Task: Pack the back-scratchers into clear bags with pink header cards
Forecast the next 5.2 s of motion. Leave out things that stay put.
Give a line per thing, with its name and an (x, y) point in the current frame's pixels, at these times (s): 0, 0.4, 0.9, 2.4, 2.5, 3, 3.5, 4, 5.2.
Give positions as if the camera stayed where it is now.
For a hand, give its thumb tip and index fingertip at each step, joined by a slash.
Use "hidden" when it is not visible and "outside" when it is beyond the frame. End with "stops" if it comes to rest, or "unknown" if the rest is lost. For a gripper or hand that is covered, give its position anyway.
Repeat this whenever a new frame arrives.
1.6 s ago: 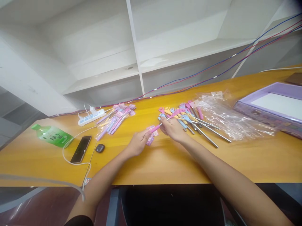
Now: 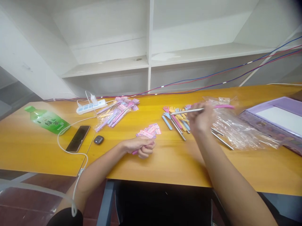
pink back-scratcher with metal shaft: (207, 109) (200, 114) (195, 116) hidden hidden hidden hidden hidden hidden
pink handle grip: (141, 149) (141, 128) (143, 139) hidden hidden hidden hidden hidden hidden
pink back-scratcher with metal shaft: hidden hidden hidden hidden hidden (124, 115) (142, 132) (139, 131) (137, 153)
clear plastic bag: hidden hidden hidden hidden hidden (126, 112) (143, 130) (141, 129) (136, 152)
pink header card: hidden hidden hidden hidden hidden (139, 97) (161, 121) (156, 113) (154, 129)
left hand: (156, 137)/(146, 145) (144, 129)/(146, 122) (147, 129)/(143, 117) (124, 118)/(121, 112) (124, 118)/(121, 113) (125, 115)/(125, 115) (147, 132)/(143, 126) (143, 129)/(142, 128) (153, 134)/(152, 132)
right hand: (202, 102)/(200, 116) (198, 103)/(199, 110) (191, 117)/(186, 114) (190, 112)/(186, 109) (189, 112)/(186, 109) (168, 123)/(164, 123) (159, 128)/(159, 127) (162, 127)/(160, 127) (152, 133)/(155, 128)

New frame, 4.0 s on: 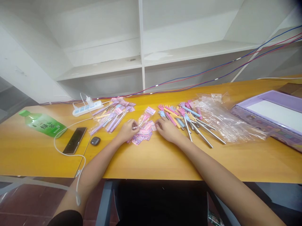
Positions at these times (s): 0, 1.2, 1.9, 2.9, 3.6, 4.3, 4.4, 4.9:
pink back-scratcher with metal shaft: (135, 130) (133, 152) (135, 152) (132, 151) (132, 152) (132, 152) (132, 152) (143, 144)
pink handle grip: hidden (125, 164) (128, 165) (124, 163) (124, 164) (124, 163) (124, 163) (147, 158)
clear plastic bag: (136, 128) (132, 150) (133, 151) (131, 151) (131, 151) (131, 151) (131, 152) (142, 140)
pink header card: (150, 111) (148, 127) (146, 128) (148, 130) (148, 129) (149, 129) (154, 122) hidden
left hand: (138, 128)/(137, 127) (148, 132)/(147, 130) (149, 136)/(149, 130) (147, 137)/(146, 125) (147, 136)/(145, 124) (147, 136)/(146, 124) (147, 136)/(145, 124) (139, 122)/(131, 116)
right hand: (157, 125)/(155, 125) (146, 131)/(149, 126) (150, 130)/(147, 130) (153, 126)/(151, 128) (154, 125)/(153, 123) (153, 125)/(153, 127) (158, 119)/(158, 122) (139, 143)/(144, 147)

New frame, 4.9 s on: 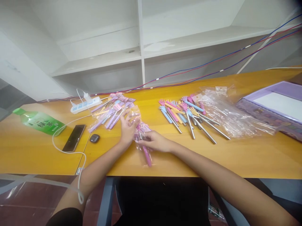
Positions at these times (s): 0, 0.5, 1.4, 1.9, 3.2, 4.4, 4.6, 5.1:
pink back-scratcher with metal shaft: (143, 142) (162, 117) (159, 113) (152, 112) (155, 122) (169, 111) (174, 112) (159, 122)
pink handle grip: (147, 156) (154, 126) (147, 118) (143, 117) (146, 131) (146, 132) (147, 134) (140, 129)
clear plastic bag: (141, 137) (166, 109) (198, 101) (213, 96) hidden hidden hidden hidden
left hand: (139, 118)/(129, 113) (151, 135)/(148, 127) (138, 121)/(138, 123) (135, 120)/(132, 125) (150, 126)/(146, 135) (153, 128)/(147, 137) (151, 130)/(144, 138) (142, 123)/(145, 127)
right hand: (138, 141)/(144, 145) (161, 110)/(163, 116) unknown

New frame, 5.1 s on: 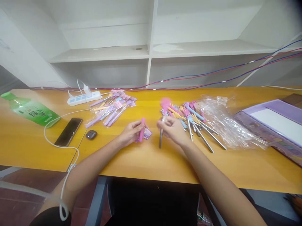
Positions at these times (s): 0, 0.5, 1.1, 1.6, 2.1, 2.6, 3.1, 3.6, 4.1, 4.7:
pink back-scratcher with metal shaft: (163, 124) (157, 130) (182, 123) hidden hidden hidden hidden hidden hidden hidden
pink handle grip: (142, 130) (154, 124) hidden hidden hidden hidden hidden hidden hidden hidden
purple back-scratcher with metal shaft: hidden hidden hidden (128, 113) (142, 127) (143, 133) (133, 152) (135, 154) (134, 154) (132, 155)
purple handle grip: hidden hidden hidden hidden hidden (128, 146) (122, 174) (125, 174) (122, 174) (121, 175)
clear plastic bag: hidden hidden hidden (131, 109) (145, 125) (144, 130) (131, 152) (134, 154) (132, 154) (131, 155)
pink header card: hidden hidden hidden (145, 95) (166, 110) (165, 113) (147, 124) (148, 125) (151, 129) (148, 130)
left hand: (146, 123)/(147, 128) (145, 124)/(146, 124) (122, 116)/(121, 111) (127, 117)/(129, 111) (143, 127)/(141, 124) (132, 114)/(132, 118) (149, 128)/(147, 127) (151, 134)/(152, 128) (149, 135)/(147, 123) (146, 135)/(147, 126)
right hand: (159, 121)/(165, 125) (152, 128)/(157, 123) (175, 116)/(176, 115) (159, 118)/(160, 114) (160, 115)/(161, 120) (157, 120)/(156, 122) (150, 127)/(154, 124) (152, 127)/(151, 127) (157, 125)/(157, 123) (159, 126)/(154, 128)

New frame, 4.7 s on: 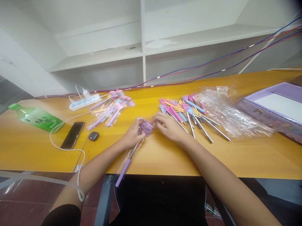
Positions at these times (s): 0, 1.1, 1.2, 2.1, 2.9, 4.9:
purple back-scratcher with metal shaft: (133, 153) (146, 146) (150, 141) (163, 125) (167, 112) (162, 112)
purple handle grip: (123, 173) (154, 163) (157, 157) (164, 140) (155, 123) (149, 122)
clear plastic bag: (131, 153) (145, 145) (147, 139) (161, 121) (174, 105) (213, 101)
pink header card: (147, 127) (133, 119) (133, 118) (137, 124) hidden hidden
left hand: (145, 132)/(145, 123) (136, 116)/(134, 114) (136, 116)/(135, 113) (139, 122)/(142, 120) (148, 128)/(148, 126) (147, 127)/(147, 123)
right hand: (157, 122)/(152, 125) (140, 136)/(146, 139) (143, 130)/(149, 135) (159, 112)/(161, 119) (173, 104)/(176, 111) (153, 112)/(159, 124)

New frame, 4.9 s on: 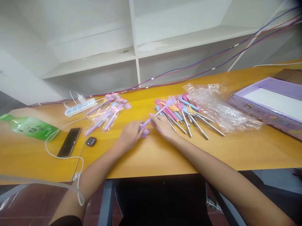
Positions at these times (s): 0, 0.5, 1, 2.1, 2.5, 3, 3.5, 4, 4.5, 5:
purple back-scratcher with metal shaft: (158, 113) (161, 113) (161, 124) (153, 145) (151, 133) (152, 134) (172, 117) (155, 124) (172, 106) (177, 112)
purple handle grip: (145, 124) (148, 125) (145, 127) (138, 166) (135, 146) (140, 158) (141, 144) (143, 131) hidden hidden
left hand: (144, 129)/(144, 125) (147, 127)/(144, 135) (145, 128)/(146, 128) (140, 192)/(130, 170) (141, 149)/(135, 152) (151, 170)/(134, 163) unknown
right hand: (148, 114)/(156, 126) (149, 115)/(160, 127) (146, 120)/(152, 129) (145, 149)/(160, 155) (140, 136)/(149, 145) (141, 141)/(152, 144) (158, 118)/(165, 128) (147, 123)/(147, 126) (168, 106)/(171, 110) (168, 107)/(173, 104)

